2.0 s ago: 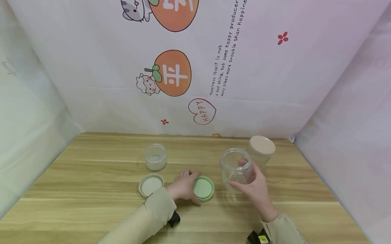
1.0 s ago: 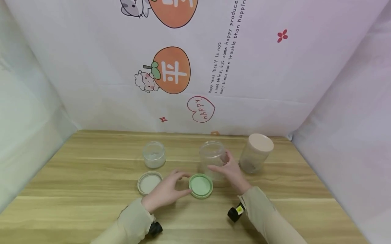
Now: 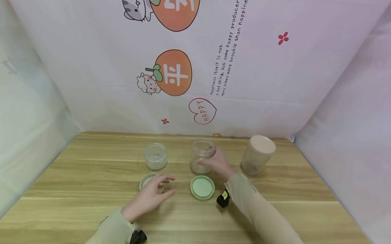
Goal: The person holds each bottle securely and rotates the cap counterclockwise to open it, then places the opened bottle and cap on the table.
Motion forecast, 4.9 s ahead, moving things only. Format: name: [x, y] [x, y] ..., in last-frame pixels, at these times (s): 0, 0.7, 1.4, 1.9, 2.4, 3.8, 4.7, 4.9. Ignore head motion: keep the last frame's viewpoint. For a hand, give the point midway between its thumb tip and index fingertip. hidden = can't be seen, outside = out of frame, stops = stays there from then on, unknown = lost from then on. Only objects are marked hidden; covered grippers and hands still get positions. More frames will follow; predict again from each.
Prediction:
large clear jar: [257, 157] [257, 157] [257, 157] [257, 157] [257, 157] [251, 161] [220, 173] [214, 175]
large beige lid: [263, 145] [263, 145] [263, 145] [263, 145] [263, 145] [250, 144] [210, 164] [204, 166]
left hand: [180, 185] [176, 184] [168, 186] [153, 188] [149, 181] [167, 172] [180, 171] [185, 171]
right hand: [206, 153] [201, 151] [217, 150] [250, 162] [272, 157] [255, 158] [223, 174] [218, 176]

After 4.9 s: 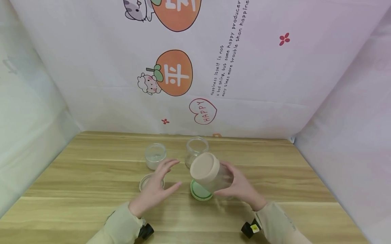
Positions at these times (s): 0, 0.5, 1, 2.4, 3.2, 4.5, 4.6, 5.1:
large clear jar: [214, 176] [205, 183] [199, 182] [204, 194] [205, 189] [204, 189] [204, 188] [206, 182]
large beige lid: [205, 167] [190, 177] [184, 175] [186, 193] [187, 187] [187, 186] [186, 186] [186, 178]
left hand: [185, 172] [200, 178] [198, 171] [193, 200] [199, 188] [194, 192] [194, 192] [195, 175]
right hand: [219, 177] [206, 183] [198, 182] [204, 196] [208, 191] [207, 191] [207, 190] [210, 185]

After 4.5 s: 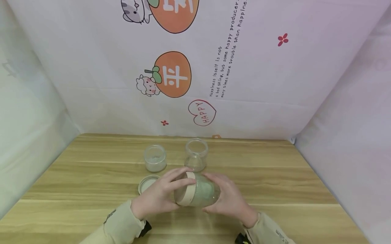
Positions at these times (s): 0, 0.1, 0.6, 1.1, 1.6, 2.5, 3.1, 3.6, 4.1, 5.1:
large clear jar: [203, 190] [203, 190] [204, 184] [213, 176] [245, 160] [286, 156] [290, 160] [288, 162] [273, 161] [245, 153]
large beige lid: [185, 188] [185, 188] [184, 180] [183, 184] [187, 187] [244, 196] [249, 192] stops
left hand: [192, 194] [193, 194] [194, 177] [193, 180] [198, 184] [252, 195] [255, 190] [254, 191] [251, 182] [228, 180]
right hand: [206, 192] [206, 192] [209, 187] [219, 178] [252, 157] [290, 152] [294, 157] [292, 159] [276, 156] [250, 150]

